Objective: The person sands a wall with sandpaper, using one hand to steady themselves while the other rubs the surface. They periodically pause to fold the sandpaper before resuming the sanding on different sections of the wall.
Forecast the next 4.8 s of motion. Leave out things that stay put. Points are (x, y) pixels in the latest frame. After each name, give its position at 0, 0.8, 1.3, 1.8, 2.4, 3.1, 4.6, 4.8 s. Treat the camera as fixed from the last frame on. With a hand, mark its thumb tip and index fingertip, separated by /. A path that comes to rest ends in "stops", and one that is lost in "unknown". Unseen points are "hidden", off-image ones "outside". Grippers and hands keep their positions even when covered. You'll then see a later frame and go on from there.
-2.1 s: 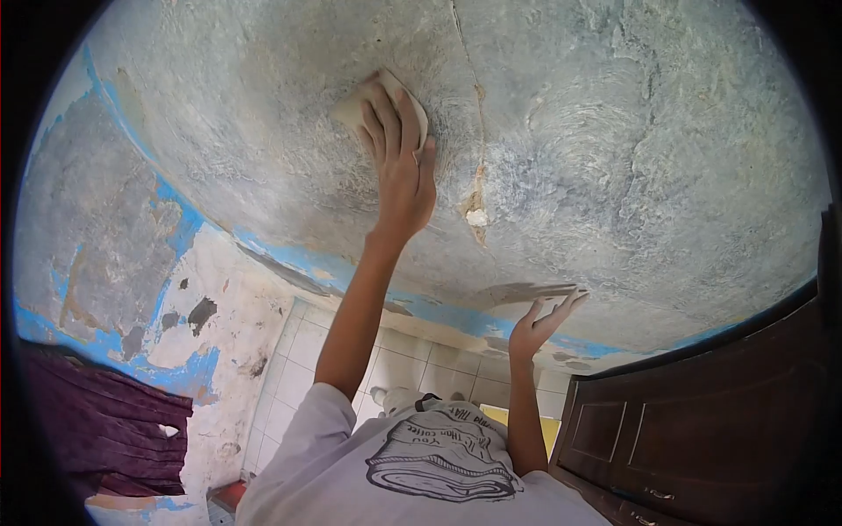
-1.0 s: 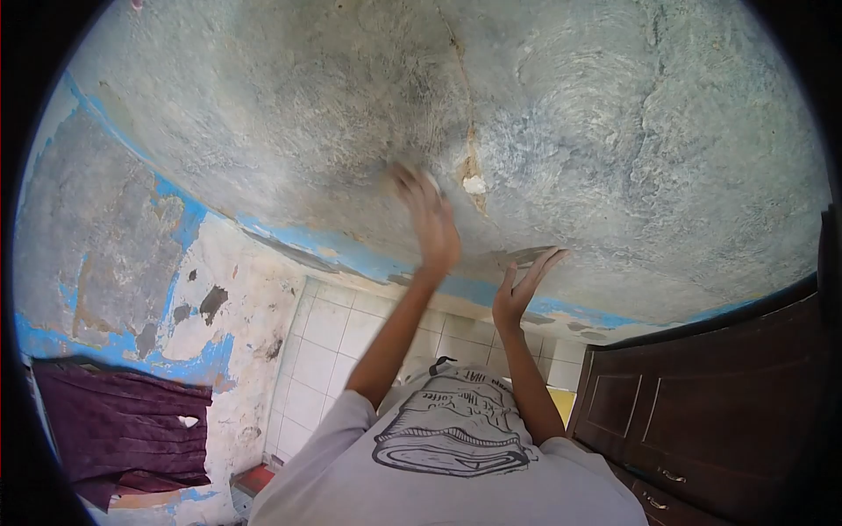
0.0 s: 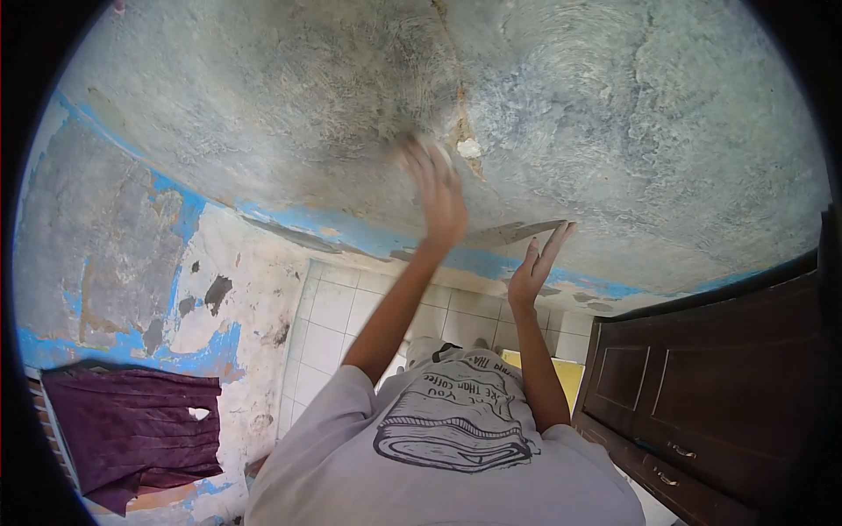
folded sheet of sandpaper: (424, 159) (435, 163) (424, 172) (380, 130) (315, 137) (297, 174) (204, 128) (212, 129)
left hand: (454, 168)/(426, 136) (468, 181)/(435, 149) (454, 192)/(433, 158) (413, 143)/(387, 105) (351, 151)/(322, 121) (317, 184)/(307, 157) (221, 137)/(211, 115) (233, 138)/(219, 120)
right hand: (539, 241)/(568, 222) (531, 241)/(566, 222) (528, 243)/(564, 223) (505, 264)/(539, 246) (440, 245)/(466, 218) (354, 225)/(373, 198) (326, 193)/(350, 170) (327, 196)/(350, 171)

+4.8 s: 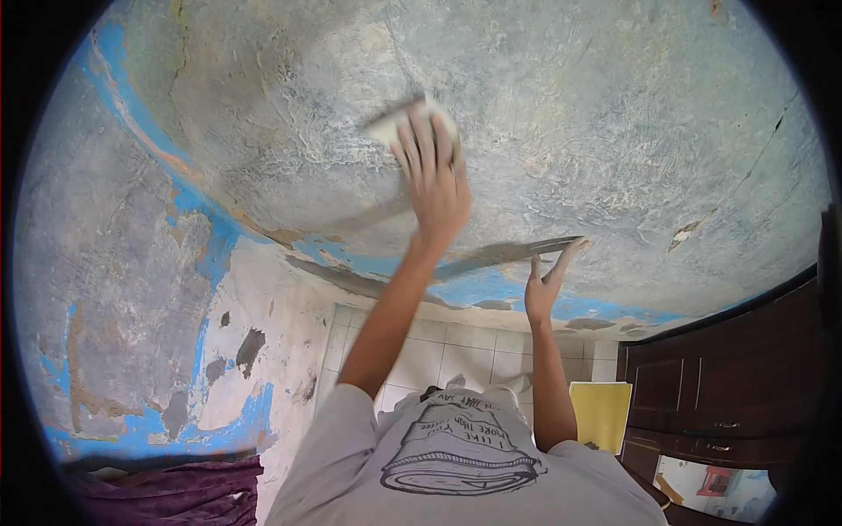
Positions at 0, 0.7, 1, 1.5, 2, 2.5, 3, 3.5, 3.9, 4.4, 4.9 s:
folded sheet of sandpaper: (414, 130) (455, 203) (446, 127) (551, 207) (606, 295) (585, 361) (566, 386) (422, 421) (404, 415) (375, 287) (395, 266)
left hand: (464, 159)/(434, 120) (493, 216)/(466, 186) (507, 144)/(462, 106) (582, 228)/(569, 195) (602, 304)/(594, 293) (577, 359)/(570, 362) (552, 387)/(547, 386) (414, 418)/(406, 422) (391, 422)/(394, 425) (333, 363)/(339, 363) (294, 293)/(300, 292)
right hand: (537, 255)/(583, 235) (538, 259)/(582, 237) (540, 265)/(583, 239) (601, 296)/(628, 276) (612, 307)/(617, 285) (600, 360)/(589, 345) (573, 390)/(562, 379) (416, 427)/(413, 410) (399, 420)/(398, 405) (368, 290)/(366, 268) (389, 269)/(396, 250)

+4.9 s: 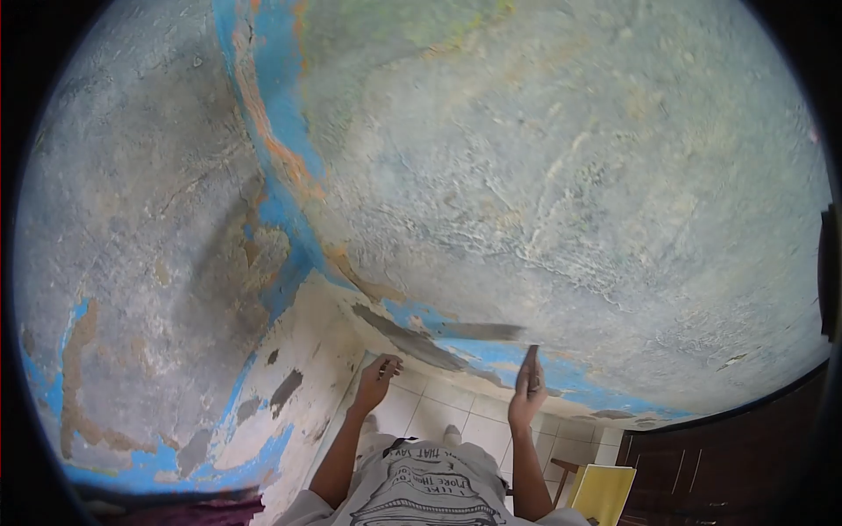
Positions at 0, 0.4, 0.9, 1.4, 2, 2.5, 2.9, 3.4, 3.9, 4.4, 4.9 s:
folded sheet of sandpaper: (531, 366) (472, 281) (410, 35) outside outside outside outside outside outside outside (366, 45)
left hand: (394, 363)/(399, 363) (312, 206)/(317, 190) (320, 139)/(311, 101) (323, 140)/(313, 103) (324, 141)/(309, 103) (280, 64)/(271, 30) (292, 69)/(288, 30) stops
right hand: (526, 367)/(533, 350) (467, 303)/(465, 263) (411, 68)/(370, 19) (440, 19)/outside (357, 8)/outside outside outside outside outside (332, 13)/outside (347, 61)/(345, 9)

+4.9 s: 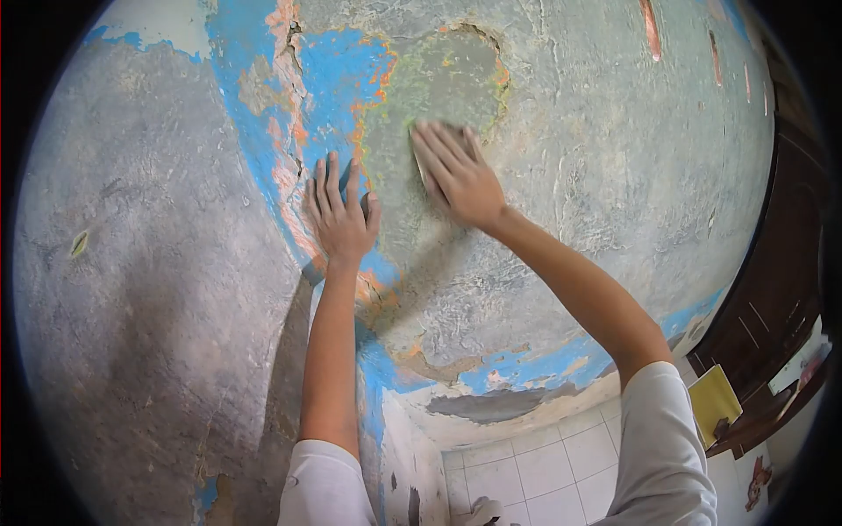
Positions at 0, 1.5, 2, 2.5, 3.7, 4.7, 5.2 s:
folded sheet of sandpaper: (442, 153) (468, 57) (468, 56) (453, 70) (452, 101) (425, 232) (398, 161)
right hand: (427, 167)/(418, 129) (443, 75)/(451, 32) (444, 72)/(453, 33) (428, 87)/(427, 49) (433, 125)/(425, 80) (411, 246)/(399, 208) (381, 188)/(377, 144)

